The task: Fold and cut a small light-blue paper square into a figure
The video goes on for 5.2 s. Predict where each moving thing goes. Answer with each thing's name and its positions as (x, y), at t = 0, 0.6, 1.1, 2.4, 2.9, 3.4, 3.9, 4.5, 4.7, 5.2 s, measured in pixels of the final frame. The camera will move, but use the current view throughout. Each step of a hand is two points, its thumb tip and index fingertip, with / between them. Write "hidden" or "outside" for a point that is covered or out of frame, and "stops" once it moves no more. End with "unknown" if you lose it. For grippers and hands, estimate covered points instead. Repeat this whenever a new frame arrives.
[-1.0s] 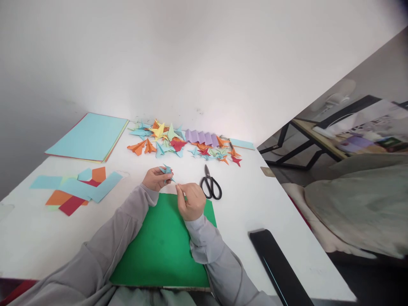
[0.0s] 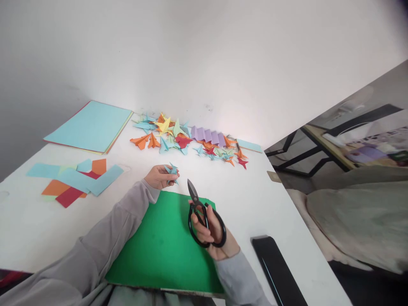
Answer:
black scissors: (205, 194) (186, 226) (188, 223) (188, 225) (188, 225) (187, 226) (187, 226) (187, 226) (188, 229) (199, 203)
left hand: (178, 176)/(175, 171) (179, 179)/(176, 175) (181, 182)/(180, 177) (182, 184)/(179, 178) (181, 184)/(180, 178) (181, 184)/(180, 178) (182, 185)/(180, 179) (182, 184)/(180, 178) (180, 178)/(176, 173) (179, 174)/(176, 167)

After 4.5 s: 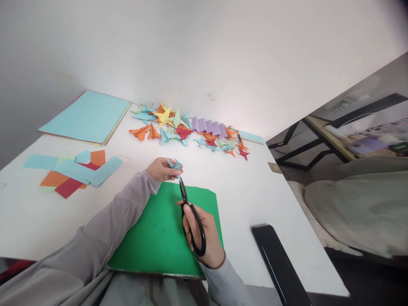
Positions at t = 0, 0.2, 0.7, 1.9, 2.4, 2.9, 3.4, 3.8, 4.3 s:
small light-blue folded paper figure: (176, 165) (173, 160) (175, 158) (185, 163) (187, 165) (186, 163) (183, 162) stops
black scissors: (189, 214) (190, 217) (200, 193) (214, 196) stops
left hand: (183, 174)/(181, 169) (181, 167)/(177, 163) (179, 164)/(177, 157) (183, 170)/(182, 161) (185, 172)/(184, 163) (185, 166)/(183, 160) (185, 168)/(185, 160) (183, 169)/(182, 158) (184, 169)/(181, 158)
right hand: (184, 204)/(176, 204) (185, 206)/(178, 203) (199, 195)/(200, 184) (186, 170)/(183, 166) (188, 170)/(186, 167) (190, 173)/(185, 171) (188, 174)/(184, 171) stops

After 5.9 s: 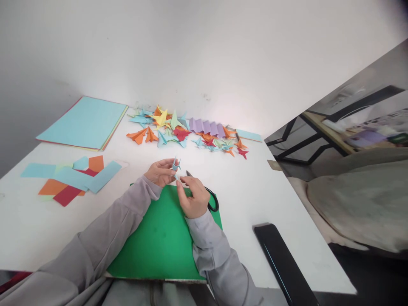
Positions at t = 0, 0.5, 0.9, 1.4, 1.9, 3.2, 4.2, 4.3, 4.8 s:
black scissors: (212, 196) (212, 196) (212, 196) (212, 196) (212, 196) (197, 219) (188, 214) stops
right hand: (180, 183)/(178, 178) (179, 182)/(176, 180) (180, 181)/(177, 180) (178, 183)/(178, 179) (183, 185)/(179, 186) (202, 220)/(187, 218) (184, 208)/(183, 217) (184, 208)/(182, 217) (183, 208)/(183, 220)

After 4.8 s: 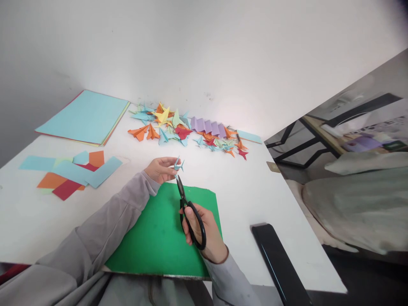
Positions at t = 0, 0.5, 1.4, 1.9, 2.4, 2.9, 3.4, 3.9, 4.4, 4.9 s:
small light-blue folded paper figure: (178, 167) (178, 168) (178, 167) (178, 167) (178, 168) (178, 168) (176, 165) (172, 161) (173, 164) (178, 156)
black scissors: (187, 212) (188, 212) (187, 213) (187, 213) (187, 213) (187, 213) (187, 215) (210, 184) (215, 181) (215, 181)
left hand: (177, 174)/(178, 161) (178, 174)/(178, 161) (178, 175)/(179, 161) (177, 175)/(179, 161) (178, 174)/(178, 161) (178, 174)/(179, 161) (177, 171)/(177, 158) (172, 165)/(178, 156) (171, 161)/(183, 159) (170, 148)/(176, 154)
right hand: (184, 205)/(183, 218) (184, 205)/(184, 222) (184, 205)/(185, 224) (183, 206)/(186, 223) (184, 205)/(185, 223) (183, 206)/(184, 221) (183, 208)/(184, 222) (210, 188)/(210, 188) (184, 164)/(184, 160) (188, 154)/(188, 159)

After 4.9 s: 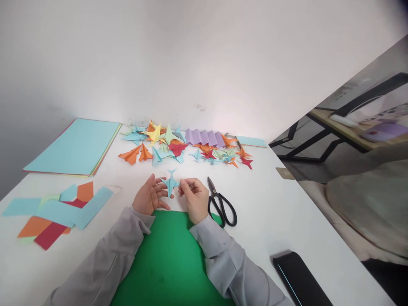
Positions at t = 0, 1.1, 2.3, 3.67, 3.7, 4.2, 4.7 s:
small light-blue folded paper figure: (170, 183) (161, 187) (163, 186) (167, 193) (167, 193) (165, 194) (164, 197)
left hand: (160, 175)/(168, 179) (168, 189)/(162, 182) (169, 188)/(169, 182) (173, 197)/(175, 192) (173, 197)/(175, 192) (175, 198)/(175, 194) (173, 200)/(176, 198)
right hand: (181, 180)/(182, 184) (164, 203)/(164, 204) (169, 202)/(171, 213) (176, 196)/(172, 193) (176, 196)/(172, 193) (175, 197)/(169, 194) (175, 198)/(171, 198)

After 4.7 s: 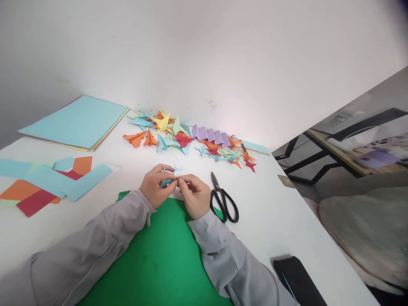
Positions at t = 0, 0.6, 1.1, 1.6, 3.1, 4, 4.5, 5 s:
left hand: (177, 183)/(180, 181) (175, 179)/(177, 178) (175, 178)/(175, 179) (174, 178)/(174, 177) (173, 176)/(172, 176) (175, 179)/(172, 173) (174, 178)/(171, 171) (178, 181)/(173, 174)

